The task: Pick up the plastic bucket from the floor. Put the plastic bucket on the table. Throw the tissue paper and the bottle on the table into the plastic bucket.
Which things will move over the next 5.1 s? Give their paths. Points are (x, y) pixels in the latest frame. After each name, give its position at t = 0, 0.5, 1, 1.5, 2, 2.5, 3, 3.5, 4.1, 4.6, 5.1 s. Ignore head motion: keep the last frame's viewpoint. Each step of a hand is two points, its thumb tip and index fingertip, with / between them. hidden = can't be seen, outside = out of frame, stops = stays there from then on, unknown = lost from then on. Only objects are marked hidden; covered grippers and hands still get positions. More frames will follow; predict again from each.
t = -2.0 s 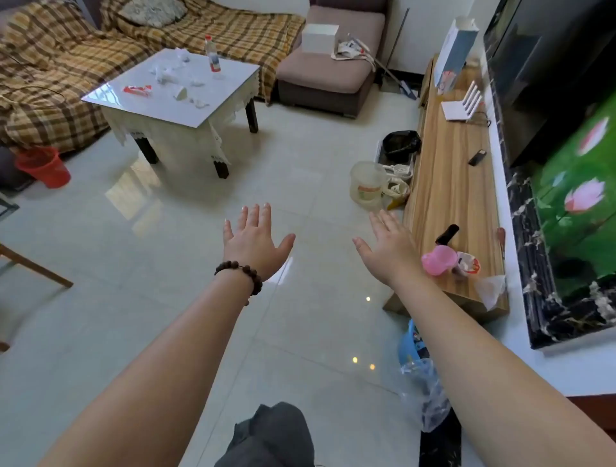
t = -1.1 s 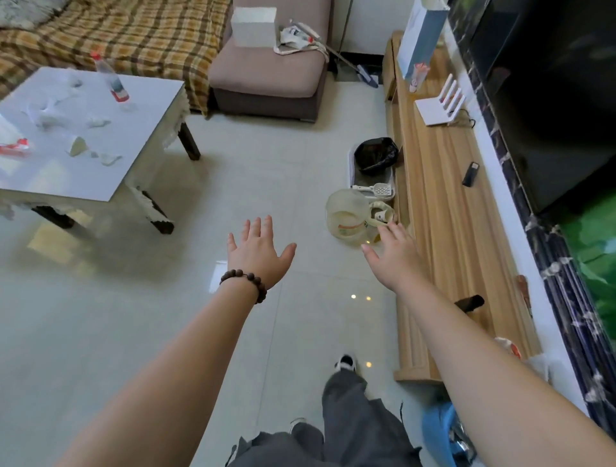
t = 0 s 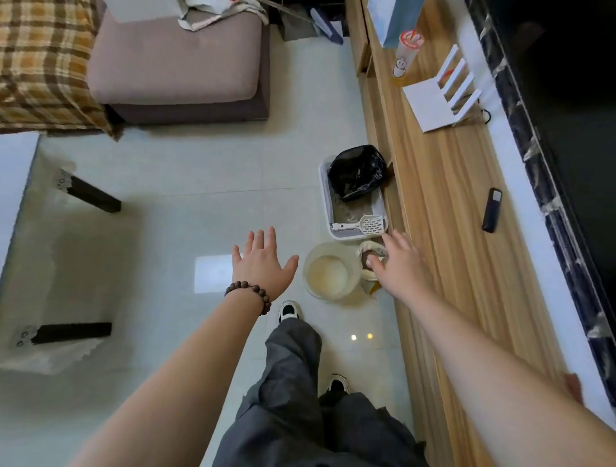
translucent plastic bucket: (331, 272) (331, 272) (332, 276) (332, 237) (276, 155) (122, 188) outside outside outside outside outside
left hand: (293, 252)/(268, 225) (305, 236)/(290, 221) (311, 261)/(304, 256) (298, 225)/(294, 226) (210, 154)/(210, 160) (23, 221)/(32, 226) outside outside outside outside outside
right hand: (370, 253)/(384, 231) (364, 245)/(374, 236) (354, 269)/(358, 265) (367, 221)/(362, 214) (329, 111)/(323, 106) (145, 119)/(143, 115) outside outside outside outside outside

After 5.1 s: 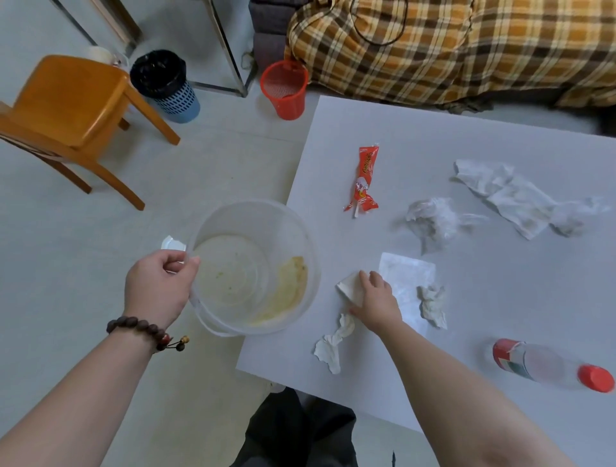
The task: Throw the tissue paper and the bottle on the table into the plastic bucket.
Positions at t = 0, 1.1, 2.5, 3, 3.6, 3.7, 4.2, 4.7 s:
translucent plastic bucket: (253, 267) (235, 285) (291, 271) (339, 256) (372, 259) (377, 259) (406, 278) (413, 291)
plastic bottle with red cap: (550, 364) (550, 364) (550, 364) (550, 364) (550, 364) (550, 364) (550, 364) (531, 363)
white paper cup: (352, 288) (236, 283) (287, 272) (329, 257) (357, 259) (367, 260) (390, 275) (395, 290)
twisted white tissue: (333, 344) (333, 344) (289, 287) (299, 279) (323, 282) (331, 282) (347, 290) (352, 295)
small crumpled tissue wad: (433, 305) (433, 305) (433, 305) (424, 301) (424, 250) (407, 244) (403, 297) (406, 308)
left hand: (197, 255)/(191, 255) (173, 277)/(166, 277) (237, 248)/(228, 246) (300, 240)/(284, 241) (328, 244)/(317, 244) (335, 246)/(322, 245) (354, 257)/(336, 254) (367, 266)/(348, 266)
right hand: (351, 306)/(364, 273) (332, 321)/(347, 288) (340, 286)/(351, 262) (425, 313)/(430, 289) (442, 267)/(440, 245) (425, 262)/(422, 236) (487, 292)/(504, 259) (586, 387)/(574, 363)

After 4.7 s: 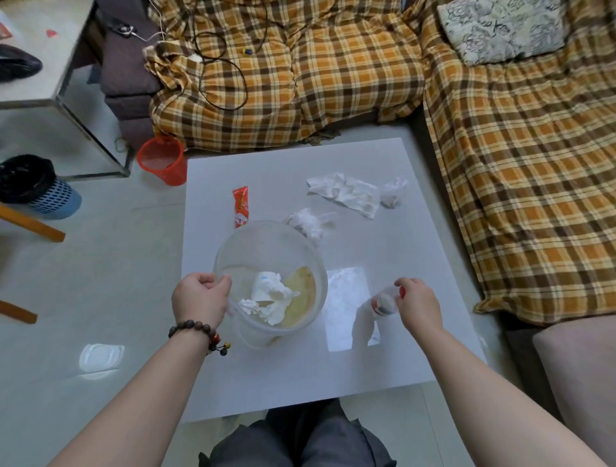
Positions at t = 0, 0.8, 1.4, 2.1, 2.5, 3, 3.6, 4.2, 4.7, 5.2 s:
translucent plastic bucket: (270, 277) (247, 271) (167, 303) outside outside (96, 128) (206, 80) (245, 80) (254, 84) (268, 94)
plastic bottle with red cap: (389, 300) (264, 246) (186, 295) (9, 353) (31, 283) (123, 148) (220, 105) (253, 104) (261, 98) (276, 119)
white paper cup: (266, 284) (242, 282) hidden hidden hidden hidden hidden hidden hidden hidden
twisted white tissue: (260, 309) (243, 304) (181, 336) (2, 403) (19, 314) (105, 168) (206, 118) (239, 111) (250, 123) (259, 123)
small crumpled tissue wad: (278, 294) (256, 287) (183, 332) outside outside (80, 150) (184, 88) (227, 87) (239, 91) (251, 95)
red snack wrapper: (241, 207) (241, 207) (241, 207) (241, 207) (241, 207) (239, 211) (248, 215) (266, 215) (286, 105) (270, 121)
left hand: (227, 272)/(219, 278) (197, 274)/(191, 283) (97, 325)/(93, 335) outside outside (46, 117)/(50, 121) (181, 55)/(185, 62) (230, 55)/(228, 60) (239, 57)/(239, 63) (255, 66)/(254, 69)
right hand: (405, 297)/(398, 285) (287, 248)/(278, 231) (196, 282)/(184, 259) (110, 325)/(136, 298) (146, 306)/(167, 288) (199, 210)/(215, 207) (228, 195)/(244, 197) (250, 197)/(250, 194) (254, 71)/(261, 71) (291, 192)/(315, 199)

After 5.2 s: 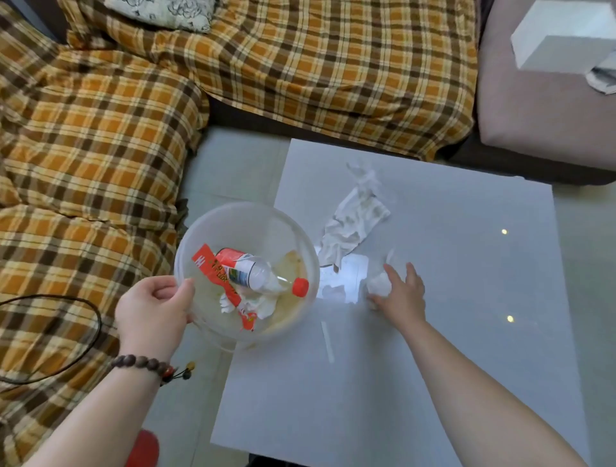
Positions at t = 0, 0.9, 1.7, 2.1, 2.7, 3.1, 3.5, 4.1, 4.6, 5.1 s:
translucent plastic bucket: (246, 272) (229, 275) (125, 220) (221, 192) (277, 176) (284, 147) (287, 106) (304, 114) (312, 115) (296, 96)
plastic bottle with red cap: (259, 274) (221, 284) (127, 228) (226, 201) (280, 188) (284, 148) (287, 108) (307, 122) (310, 104) (307, 120)
twisted white tissue: (230, 302) (202, 314) hidden hidden hidden hidden hidden hidden hidden hidden
red snack wrapper: (222, 283) (214, 286) (147, 217) (218, 184) (263, 169) (278, 152) (282, 117) (287, 119) (301, 123) (277, 103)
crumpled white plastic bag: (382, 282) (215, 242) (148, 253) (221, 221) (265, 204) (270, 182) (273, 140) (287, 143) (294, 151) (278, 134)
thin white strip: (327, 342) (327, 342) (327, 342) (327, 342) (328, 329) (304, 158) (269, 90) (289, 103) (297, 101) (271, 93)
wrinkled white tissue: (339, 238) (339, 238) (339, 238) (339, 238) (339, 238) (339, 238) (335, 236) (331, 268) (337, 136) (290, 115)
left hand: (186, 277)/(183, 280) (159, 280)/(157, 285) (63, 202)/(67, 210) (177, 161)/(176, 165) (243, 140)/(240, 145) (256, 115)/(254, 116) (263, 70)/(260, 74) (279, 80)/(276, 82) (291, 78)/(286, 82) (266, 61)/(262, 64)
right hand: (369, 293)/(384, 266) (224, 270)/(210, 250) (262, 324)/(285, 315) (306, 345)/(325, 343) (331, 337)/(330, 339) (297, 146)/(297, 143) (331, 189)/(351, 192) (332, 251)/(333, 252) (328, 116)/(335, 112) (371, 163)/(389, 163)

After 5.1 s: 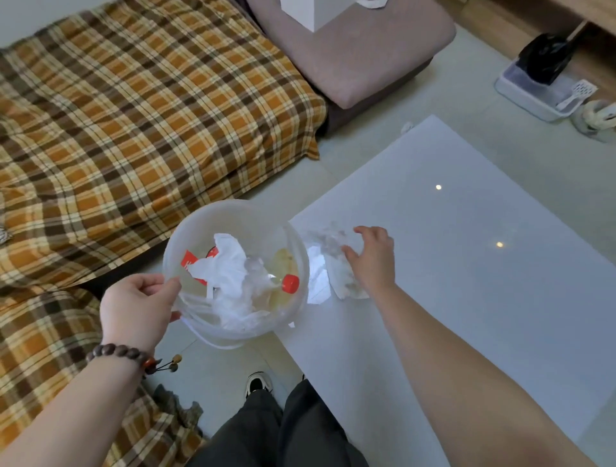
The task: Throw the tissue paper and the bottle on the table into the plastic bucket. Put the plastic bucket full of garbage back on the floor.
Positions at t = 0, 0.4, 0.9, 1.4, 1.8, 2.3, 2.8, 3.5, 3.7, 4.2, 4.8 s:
translucent plastic bucket: (236, 270) (205, 266) (214, 264) (229, 243) (229, 243) (221, 244) (191, 214) (134, 153) (119, 103) (193, 40) outside
plastic bottle with red cap: (269, 279) (240, 267) (251, 269) (265, 252) (266, 250) (260, 250) (257, 221) (181, 164) (156, 121) (216, 65) outside
red snack wrapper: (193, 263) (164, 259) (165, 262) hidden hidden hidden hidden hidden hidden hidden hidden
crumpled white plastic bag: (241, 303) (219, 298) (217, 298) (231, 281) (233, 277) (224, 281) (194, 258) (130, 184) (109, 135) (176, 66) outside
thin white strip: (210, 292) (185, 284) hidden hidden hidden hidden hidden hidden hidden hidden hidden
wrinkled white tissue: (222, 267) (192, 266) (205, 265) (220, 231) (214, 229) (209, 226) (173, 196) hidden hidden hidden hidden
flat white tissue: (344, 276) (344, 276) (344, 276) (344, 276) (345, 270) (264, 162) (213, 202) (147, 142) (127, 95) (201, 36) outside
clear plastic wrap: (330, 242) (313, 238) (225, 202) (203, 246) (204, 239) (190, 242) (143, 221) (88, 146) (74, 94) (160, 22) outside
left hand: (175, 273)/(172, 278) (139, 272)/(133, 279) (151, 278)/(148, 281) (164, 250)/(162, 254) (171, 244)/(169, 250) (154, 251)/(155, 253) (105, 232)/(111, 239) (56, 149)/(63, 152) (50, 92)/(51, 95) (144, 17)/(149, 27) outside
right hand: (346, 246)/(356, 230) (331, 247)/(325, 231) (234, 223)/(242, 196) (319, 234)/(330, 212) (346, 287)/(345, 275) (273, 192)/(264, 185) (241, 175)/(261, 130) (201, 126)/(191, 132) (184, 95)/(178, 99) (246, 45)/(240, 48) outside

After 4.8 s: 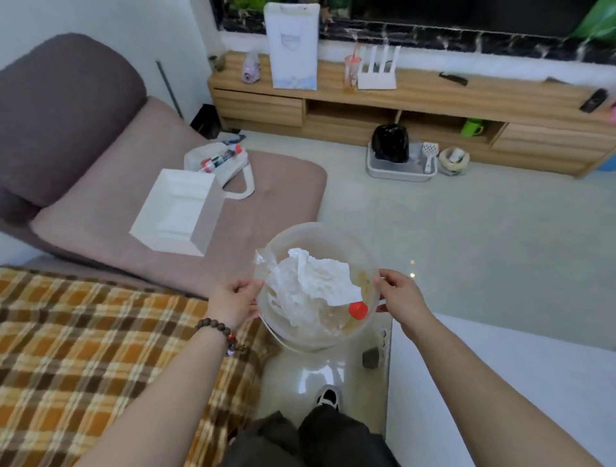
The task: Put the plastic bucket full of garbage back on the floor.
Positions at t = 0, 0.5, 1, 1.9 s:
translucent plastic bucket: (317, 285) (362, 163) (367, 95) (354, 115)
plastic bottle with red cap: (355, 309) (386, 179) (386, 105) (367, 119)
crumpled white plastic bag: (306, 316) (351, 181) (356, 107) (351, 122)
flat white tissue: (326, 278) (374, 133) (374, 61) (359, 95)
clear plastic wrap: (280, 280) (337, 156) (347, 92) (341, 115)
left hand: (260, 281)/(260, 287) (322, 157)/(323, 160) (336, 88)/(334, 95) (334, 116)/(336, 116)
right hand: (376, 275)/(367, 275) (404, 161)/(396, 163) (400, 91)/(396, 95) (372, 112)/(370, 114)

